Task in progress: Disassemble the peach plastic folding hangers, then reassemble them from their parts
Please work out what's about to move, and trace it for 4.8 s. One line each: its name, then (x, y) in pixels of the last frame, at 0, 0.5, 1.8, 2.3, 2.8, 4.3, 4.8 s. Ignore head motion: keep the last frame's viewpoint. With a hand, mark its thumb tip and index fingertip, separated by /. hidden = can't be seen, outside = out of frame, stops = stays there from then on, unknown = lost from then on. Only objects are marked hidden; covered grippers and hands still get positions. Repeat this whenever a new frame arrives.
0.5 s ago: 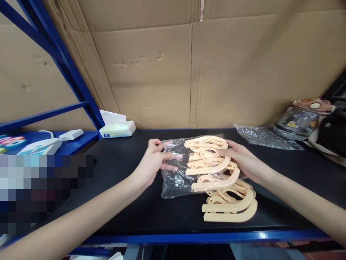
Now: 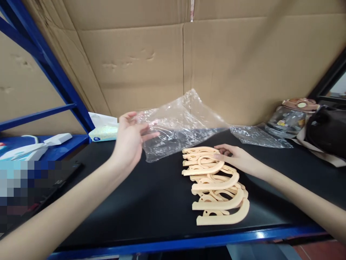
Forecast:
clear plastic bag: (178, 128) (240, 121) (259, 133) stops
peach folding hanger: hidden hidden (195, 156) (195, 156) (198, 158) (220, 121) (192, 116)
peach hanger end clip: hidden hidden hidden hidden hidden (186, 130) (183, 138)
left hand: (149, 127)/(138, 116) (176, 140)/(176, 136) unknown
right hand: (216, 151)/(214, 147) (253, 126)/(259, 115) unknown

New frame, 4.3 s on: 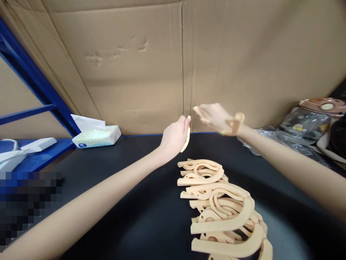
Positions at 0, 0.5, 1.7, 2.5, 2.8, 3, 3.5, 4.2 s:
peach folding hanger: (224, 123) (193, 116) (176, 124) (194, 149) (184, 143) (179, 140) (186, 132) (198, 121)
peach hanger end clip: (186, 137) (170, 147) stops
peach hanger arm: hidden hidden hidden (225, 140) (211, 143) (219, 140) (224, 143) (224, 143)
left hand: (188, 120)/(188, 130) (181, 124)/(185, 134) (178, 119)/(190, 126) (191, 157)/(196, 153) (177, 149)/(182, 147) (175, 147)/(177, 146) (186, 118)/(182, 128) (190, 121)/(191, 131)
right hand: (199, 118)/(200, 117) (218, 104)/(224, 104) (200, 121)/(194, 116) (215, 130)/(219, 133) (208, 137)/(210, 134) (211, 137)/(212, 132) (190, 122)/(188, 130) (209, 122)/(200, 120)

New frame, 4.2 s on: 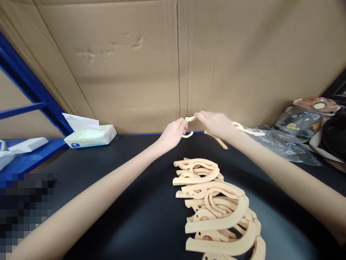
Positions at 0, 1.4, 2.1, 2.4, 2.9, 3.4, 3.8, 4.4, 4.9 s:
peach folding hanger: (195, 120) (183, 122) hidden hidden hidden hidden hidden hidden hidden
peach folding hanger: hidden hidden (198, 171) (198, 171) (197, 170) (199, 164) (213, 142) (233, 125) (194, 119)
peach hanger hook: (187, 132) (190, 144) stops
peach hanger end clip: hidden hidden (170, 135) (164, 142) (164, 147) stops
peach hanger arm: hidden hidden (223, 122) (225, 128) (218, 138) (215, 143) stops
peach hanger end clip: hidden hidden hidden hidden hidden hidden (185, 133) (169, 131) (160, 146)
left hand: (186, 120)/(186, 130) (181, 116)/(185, 121) (178, 124)/(177, 133) (169, 133)/(166, 131) (188, 166)/(186, 162) (190, 148)/(189, 149) (186, 112)/(190, 121) (171, 119)/(171, 128) (181, 121)/(184, 133)
right hand: (205, 121)/(196, 119) (197, 120)/(199, 122) (220, 111)/(217, 110) (228, 128)/(224, 120) (221, 138)/(217, 140) (204, 133)/(206, 134) (196, 115)/(194, 116) (211, 106)/(208, 113) (218, 100)/(226, 97)

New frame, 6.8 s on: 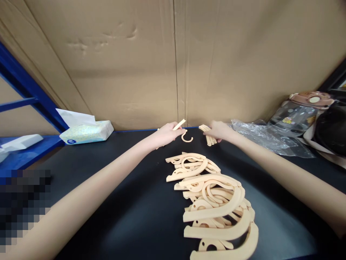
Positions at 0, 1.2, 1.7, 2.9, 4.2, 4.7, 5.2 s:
peach folding hanger: (178, 126) (187, 108) (197, 115) (183, 124) hidden hidden hidden
peach folding hanger: (189, 166) (189, 166) (189, 166) (189, 166) (189, 166) (190, 166) (193, 159)
peach hanger hook: hidden (179, 121) (187, 122) (178, 134) stops
peach hanger end clip: hidden hidden hidden (174, 136) (149, 138) (149, 134) (149, 134)
peach hanger arm: hidden hidden hidden hidden (217, 125) (215, 135) (216, 127)
left hand: (188, 131)/(182, 133) (184, 108)/(189, 114) (185, 118)/(185, 122) (181, 119)/(181, 126) (156, 131)/(154, 132) (176, 158)/(175, 160) (179, 149)/(177, 152)
right hand: (204, 134)/(210, 134) (196, 106)/(192, 106) (202, 116)/(199, 121) (200, 123)/(199, 123) (219, 127)/(217, 127) (218, 134)/(213, 135) (220, 129)/(216, 128)

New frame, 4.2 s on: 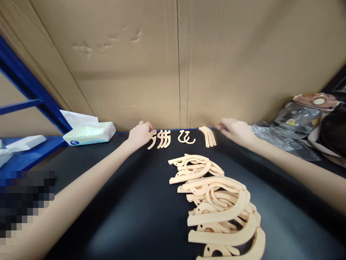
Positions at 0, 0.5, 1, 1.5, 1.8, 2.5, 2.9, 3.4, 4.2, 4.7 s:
peach folding hanger: (192, 168) (193, 168) (197, 161) (197, 160) (197, 160) (197, 159) (201, 158) (207, 142) (229, 128) (233, 112)
peach hanger arm: (221, 127) (218, 137) (219, 129) (215, 134) (215, 126) (213, 134) (218, 137) stops
peach hanger end clip: hidden hidden hidden hidden hidden hidden hidden (184, 128) (178, 112) (152, 140)
left hand: (159, 132)/(157, 133) (180, 160)/(178, 162) (183, 151)/(180, 154) (187, 145)/(185, 147) (186, 146)/(185, 148) (188, 146)/(187, 147) (190, 139)/(189, 137) (184, 107)/(187, 118) (178, 117)/(175, 119) (164, 126)/(156, 126)
right hand: (222, 128)/(220, 128) (221, 136)/(216, 137) (223, 131)/(219, 129) (213, 136)/(214, 132) (222, 129)/(218, 128) (203, 133)/(211, 134) (196, 122)/(198, 132) (193, 114)/(192, 115) (199, 114)/(196, 121) (232, 75)/(221, 81)

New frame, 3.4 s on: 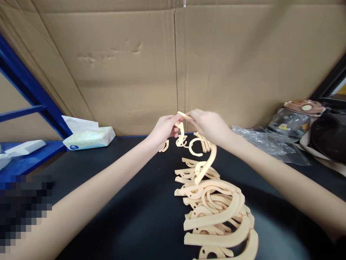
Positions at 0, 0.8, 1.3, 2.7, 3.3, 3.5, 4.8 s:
peach folding hanger: (203, 146) (223, 133) (226, 118) (178, 141) (170, 149) (170, 148) (185, 135)
peach hanger end clip: (181, 134) (175, 119) (151, 145) (153, 138) (153, 138) (153, 138) hidden
peach hanger arm: hidden hidden hidden hidden (212, 131) (216, 135) (213, 142)
left hand: (181, 114)/(184, 123) (176, 123)/(172, 124) (162, 131)/(155, 131) (185, 143)/(189, 138) (187, 137)/(180, 145) (185, 128)/(180, 142) (182, 123)/(183, 129)
right hand: (189, 120)/(189, 121) (195, 120)/(193, 126) (223, 85)/(215, 90) (188, 132)/(191, 132) (203, 127)/(205, 133) (209, 133)/(211, 131) (186, 129)/(187, 127)

